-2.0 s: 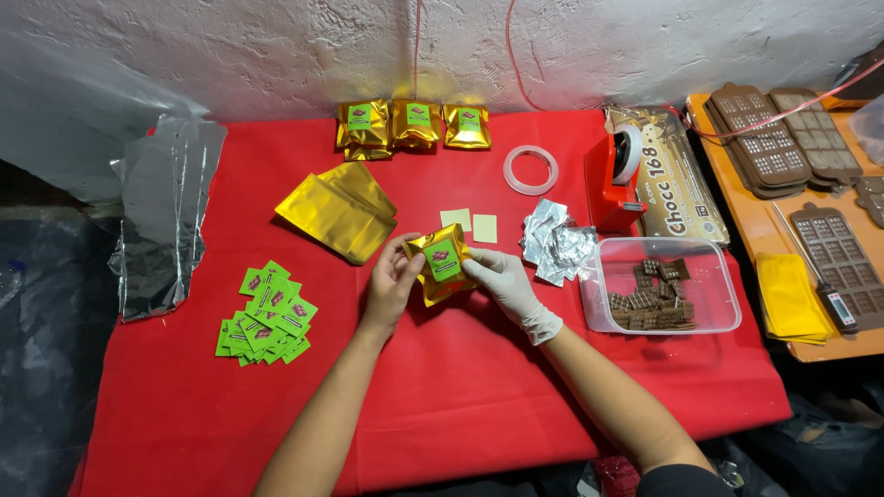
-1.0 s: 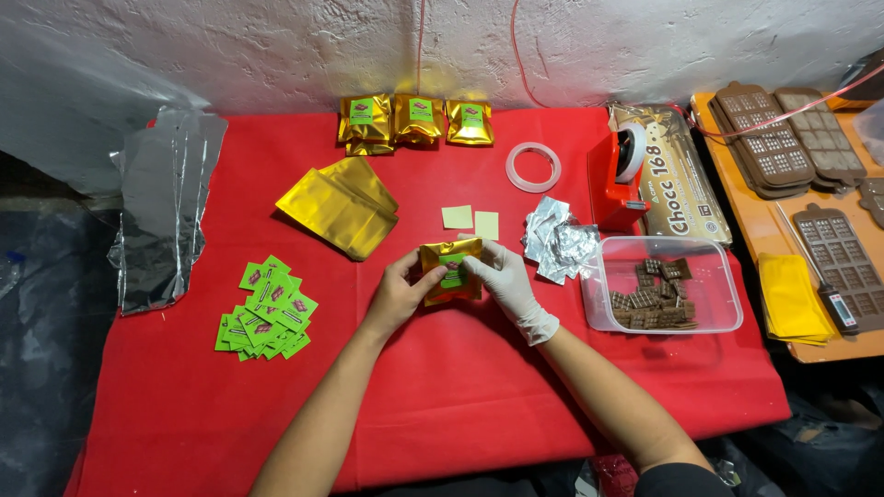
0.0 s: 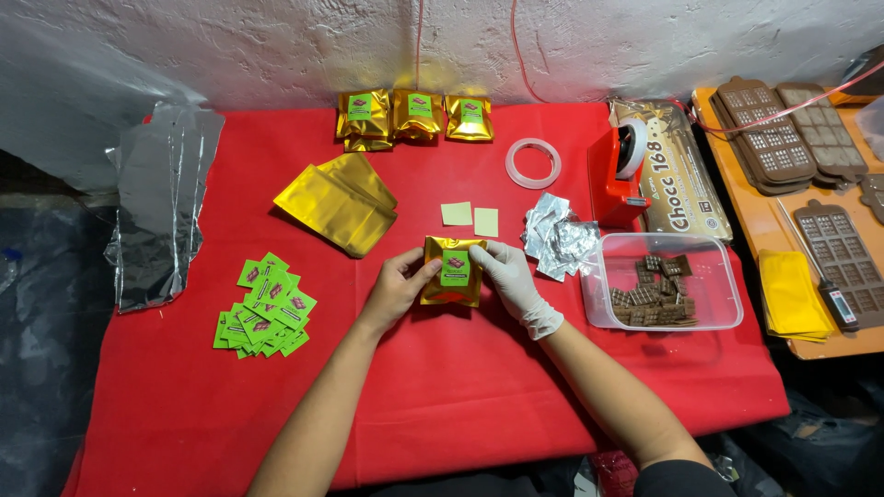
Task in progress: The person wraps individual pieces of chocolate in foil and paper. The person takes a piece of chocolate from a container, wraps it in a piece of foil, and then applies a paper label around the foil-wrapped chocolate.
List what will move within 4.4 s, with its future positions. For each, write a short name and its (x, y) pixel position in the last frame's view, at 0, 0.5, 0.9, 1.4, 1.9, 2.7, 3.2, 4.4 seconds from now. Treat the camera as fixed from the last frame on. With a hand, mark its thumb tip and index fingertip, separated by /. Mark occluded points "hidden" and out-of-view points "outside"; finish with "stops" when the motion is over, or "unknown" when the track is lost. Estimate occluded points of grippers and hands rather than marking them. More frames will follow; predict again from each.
gold pouch with green label: (453, 271) (461, 256) (449, 243) (446, 236) (470, 165) (475, 108) (471, 108) (465, 107)
left hand: (447, 262)/(454, 258) (442, 260)/(448, 255) (428, 249)/(432, 240) (420, 249)/(421, 239) (421, 253)/(428, 241) (426, 254)/(437, 250) stops
right hand: (460, 247)/(458, 257) (470, 229)/(466, 232) (455, 258)/(454, 242) (463, 261)/(491, 219) (492, 186)/(505, 159) (493, 117)/(499, 97) (488, 114)/(494, 104) (476, 140)/(484, 94)

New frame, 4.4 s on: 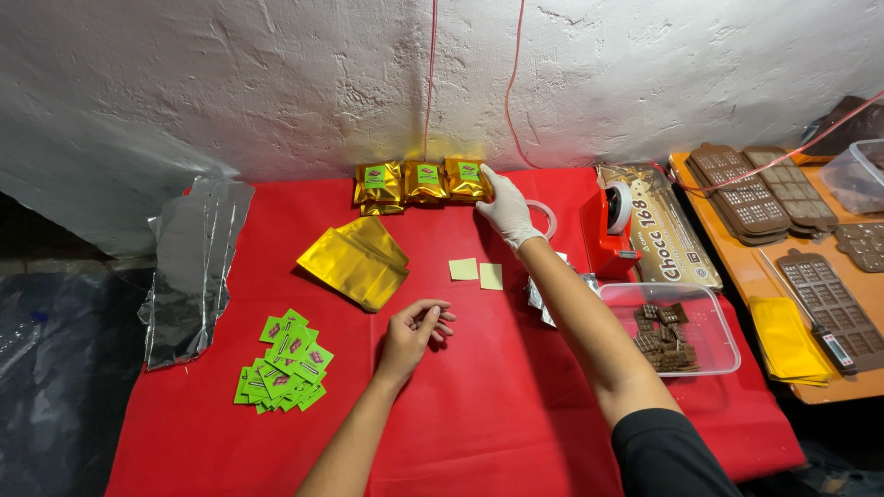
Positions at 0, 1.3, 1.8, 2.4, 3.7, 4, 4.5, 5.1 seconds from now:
clear plastic tub of chocolates: (670, 330) (670, 330) (670, 330) (670, 330) (670, 330) (670, 330) (665, 332) (651, 335)
left hand: (438, 309)/(448, 306) (462, 327)/(454, 347) (466, 322)/(460, 342) stops
right hand: (477, 204)/(483, 165) (466, 332)/(471, 346) (492, 346)/(497, 349) (656, 312)/(656, 311) (664, 327)/(670, 311) (659, 326)/(658, 311) (643, 329)/(644, 309) (625, 339)/(612, 316)

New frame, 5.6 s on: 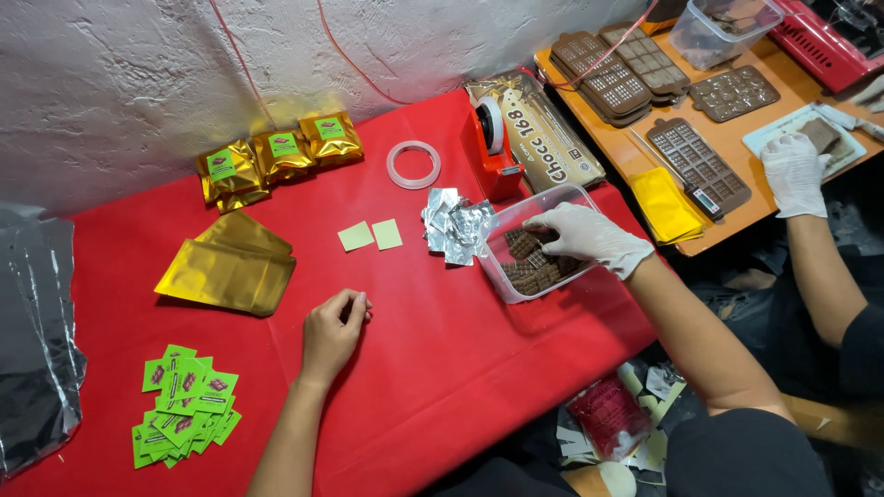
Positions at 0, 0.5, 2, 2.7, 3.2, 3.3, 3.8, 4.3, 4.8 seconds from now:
clear plastic tub of chocolates: (544, 242) (539, 240) (579, 230) stops
right hand: (543, 250)/(528, 228) (540, 250)/(532, 228) (475, 220)/(464, 204) (464, 210)/(458, 201) (472, 214)/(433, 199) (472, 214)/(434, 199) (473, 221)/(435, 205) (470, 222)/(431, 199) (463, 208)/(437, 196)

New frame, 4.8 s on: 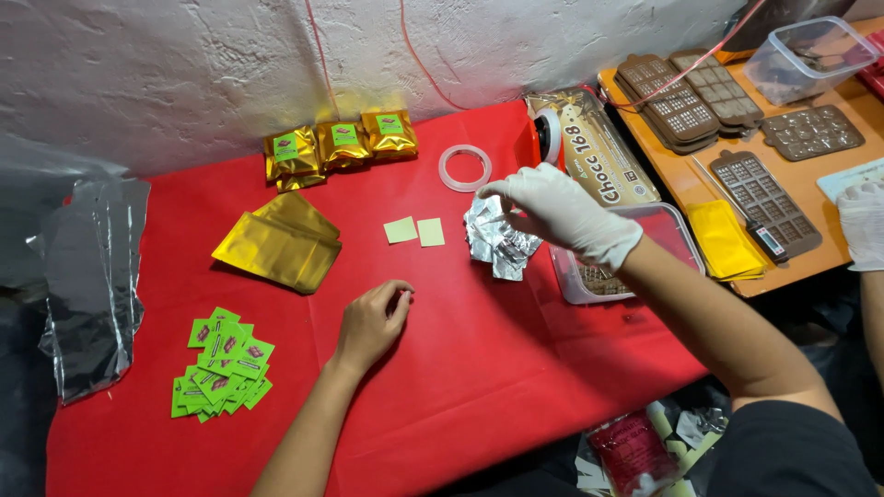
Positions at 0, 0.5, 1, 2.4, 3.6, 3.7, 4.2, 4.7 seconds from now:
small silver foil sheet: (495, 210) (438, 292) (435, 297) (422, 289) (421, 287) (422, 293) (420, 302) (427, 318)
left hand: (407, 295)/(411, 294) (405, 298)/(407, 289) (402, 309)/(414, 274) (391, 295)/(401, 285) (385, 286)/(381, 264) (399, 286)/(389, 266) (405, 303)/(399, 291) (409, 341)/(418, 322)
right hand: (514, 215)/(490, 199) (449, 316)/(442, 311) (448, 278)/(441, 248) (439, 278)/(437, 253) (439, 277)/(433, 261) (437, 282)/(430, 266) (447, 292)/(437, 280) (449, 354)/(440, 321)

